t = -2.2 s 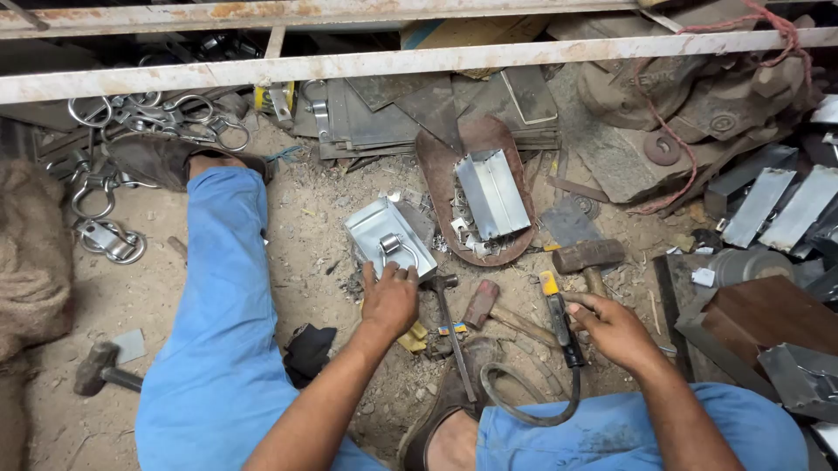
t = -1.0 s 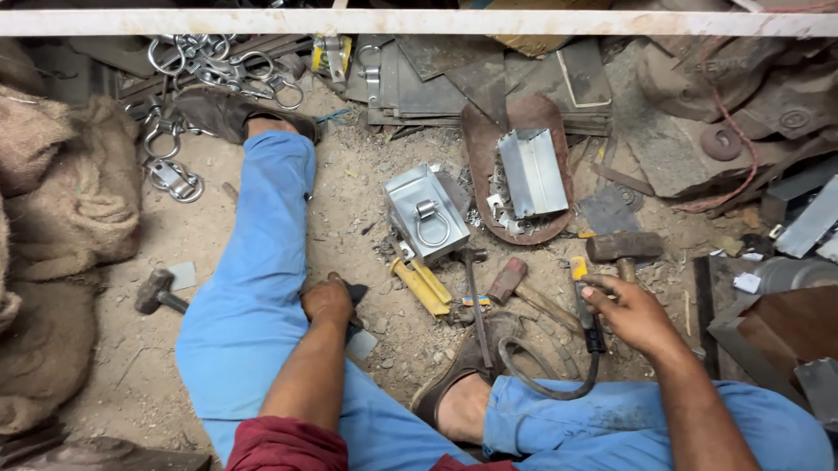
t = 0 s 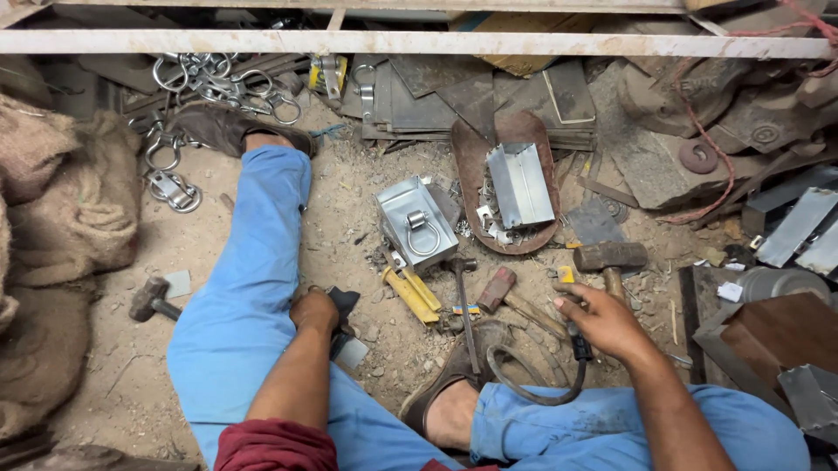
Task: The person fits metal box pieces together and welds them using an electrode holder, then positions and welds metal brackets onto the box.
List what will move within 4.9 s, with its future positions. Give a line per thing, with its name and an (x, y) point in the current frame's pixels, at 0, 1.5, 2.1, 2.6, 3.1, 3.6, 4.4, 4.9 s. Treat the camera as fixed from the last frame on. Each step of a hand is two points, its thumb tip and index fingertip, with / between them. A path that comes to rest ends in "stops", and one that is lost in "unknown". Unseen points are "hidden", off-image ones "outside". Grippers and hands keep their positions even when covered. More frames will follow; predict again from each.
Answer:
galvanized metal box with ring handle: (416, 222) (406, 202) (410, 198) (408, 199) (408, 208) (398, 213) stops
yellow and black electrode holder: (574, 314) (587, 292) (590, 286) (587, 289) (585, 309) (583, 311) (578, 309) (583, 313)
black protective pad: (340, 304) (416, 213) (420, 213) (419, 215) hidden hidden hidden hidden
left hand: (327, 307)/(316, 296) (454, 251)/(426, 239) (445, 257)/(427, 237) (449, 245)/(427, 221) (376, 178)/(388, 209) (348, 190)/(382, 204) (339, 202)/(368, 220) (340, 201)/(371, 223)
right hand: (558, 304)/(559, 289) (554, 307)/(556, 286) (553, 304)/(554, 282) (554, 306)/(555, 283) (560, 310)/(556, 290) (572, 305)/(573, 289) (473, 335)/(486, 329) (570, 312)/(594, 318)

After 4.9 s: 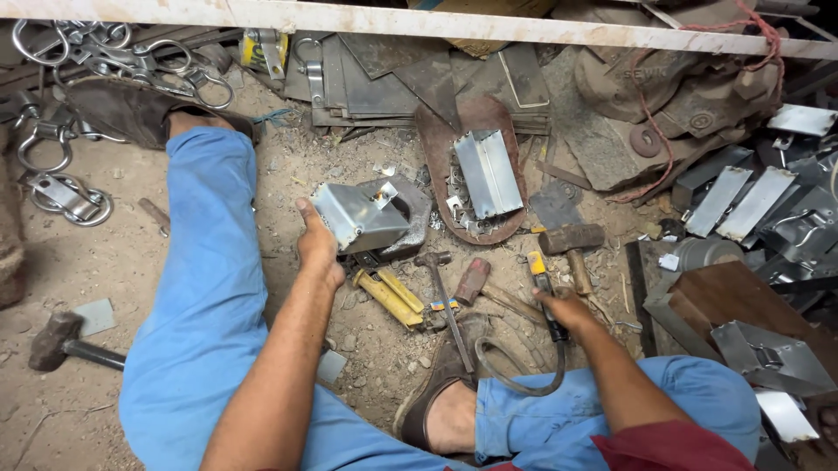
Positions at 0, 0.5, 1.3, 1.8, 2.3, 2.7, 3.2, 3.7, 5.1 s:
yellow and black electrode holder: (546, 294) (553, 286) (445, 241) (439, 243) (450, 243) (475, 270) (475, 276) (520, 282) (536, 284)
left hand: (299, 203)/(332, 223) (297, 200)/(334, 215) (312, 185)/(334, 208) (305, 187)/(338, 211) (311, 186)/(345, 209) (308, 185)/(343, 209) stops
right hand: (533, 294)/(553, 297) (549, 293)/(547, 303) (451, 262)/(460, 255) (446, 267)/(460, 257) (451, 266)/(466, 254) (480, 295)/(495, 282) (480, 302)/(497, 283) (514, 296)/(517, 300) (529, 300)/(537, 303)

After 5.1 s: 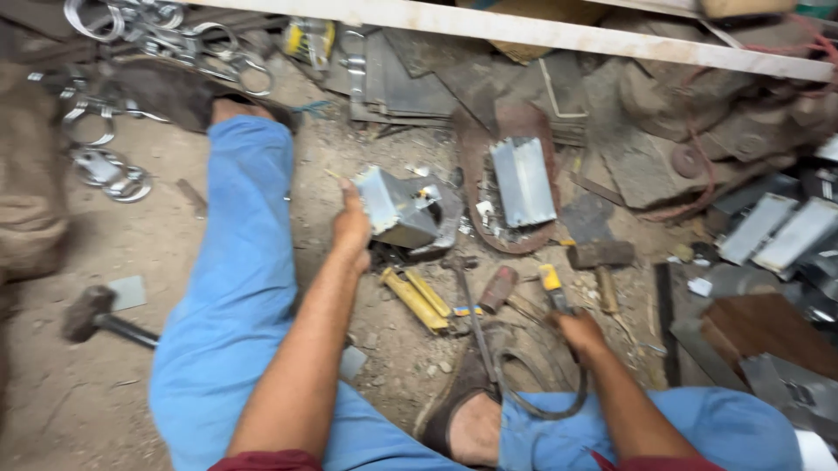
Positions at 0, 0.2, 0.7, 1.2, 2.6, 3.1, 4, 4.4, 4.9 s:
yellow and black electrode holder: (559, 300) (553, 281) (461, 218) (451, 223) (452, 224) stops
left hand: (343, 182)/(367, 208) (337, 183)/(367, 208) (341, 183)/(369, 207) (346, 183)/(376, 206) (350, 181)/(382, 200) (347, 183)/(378, 204) (354, 178)/(385, 198) (351, 178)/(381, 200) (355, 180)/(377, 204)
right hand: (550, 315)/(557, 319) (556, 290)/(548, 296) (452, 257)/(470, 218) (440, 260)/(470, 217) (441, 260)/(469, 220) (440, 262)/(466, 222) (447, 259)/(468, 223) (445, 260)/(474, 220) (444, 261)/(464, 224)

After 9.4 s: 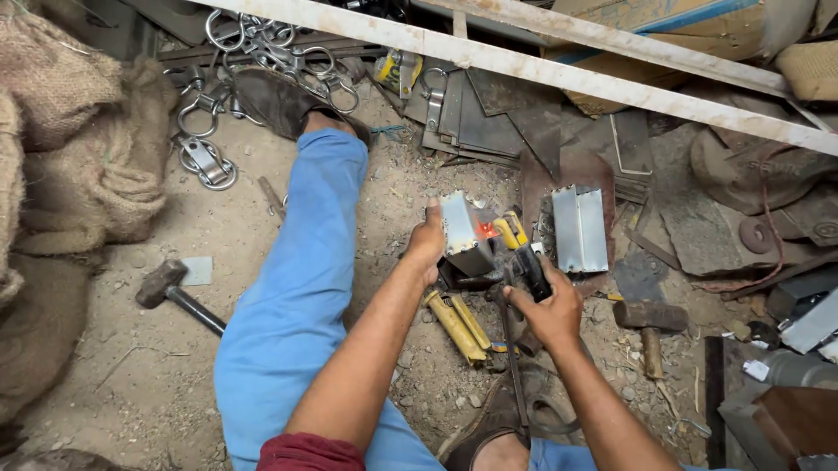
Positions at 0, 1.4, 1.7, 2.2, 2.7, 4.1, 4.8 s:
yellow and black electrode holder: (524, 255) (524, 259) (536, 255) (524, 259) (525, 263) (541, 267) (529, 254)
left hand: (432, 200)/(456, 224) (439, 200)/(457, 225) (435, 203)/(458, 225) (434, 199)/(460, 221) (435, 201)/(461, 222) (434, 200)/(459, 223) (439, 247)/(451, 250)
right hand: (507, 289)/(540, 257) (506, 293)/(532, 263) (513, 288)/(544, 258) (506, 291)/(536, 260) (504, 296)/(530, 265) (529, 299)/(543, 275) (517, 286)/(540, 265)

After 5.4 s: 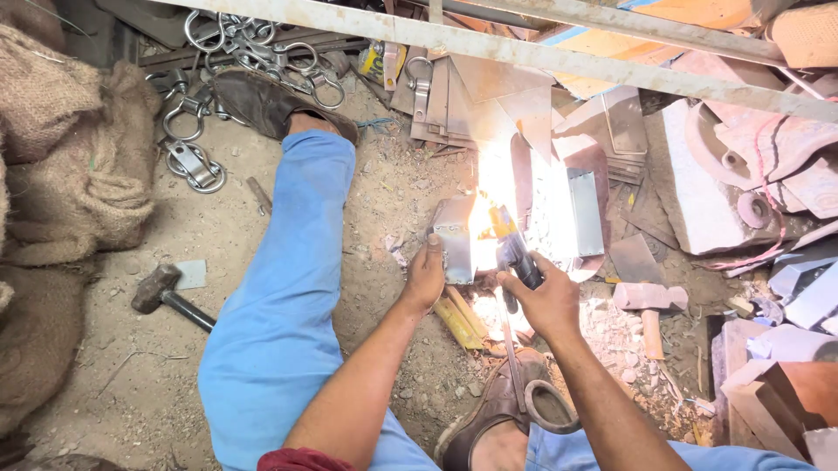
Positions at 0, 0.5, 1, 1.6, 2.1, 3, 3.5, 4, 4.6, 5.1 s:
yellow and black electrode holder: (513, 246) (516, 245) (512, 246) (519, 247) (520, 241) (521, 255) (543, 241) (508, 253) (510, 265) (504, 250)
left hand: (433, 238)/(449, 238) (433, 237)/(445, 239) (430, 236)/(447, 235) (437, 237)/(442, 238) (436, 237)/(442, 238) (435, 240)/(445, 252) (428, 231)/(443, 231) (396, 226)/(430, 231) (410, 223)/(436, 226) (404, 229)/(437, 234)
right hand: (501, 277)/(523, 256) (506, 280)/(530, 258) (500, 279)/(522, 257) (507, 285)/(530, 259) (514, 273)/(537, 251) (509, 277)/(529, 252) (532, 275)/(557, 254) (500, 288)/(526, 262) stops

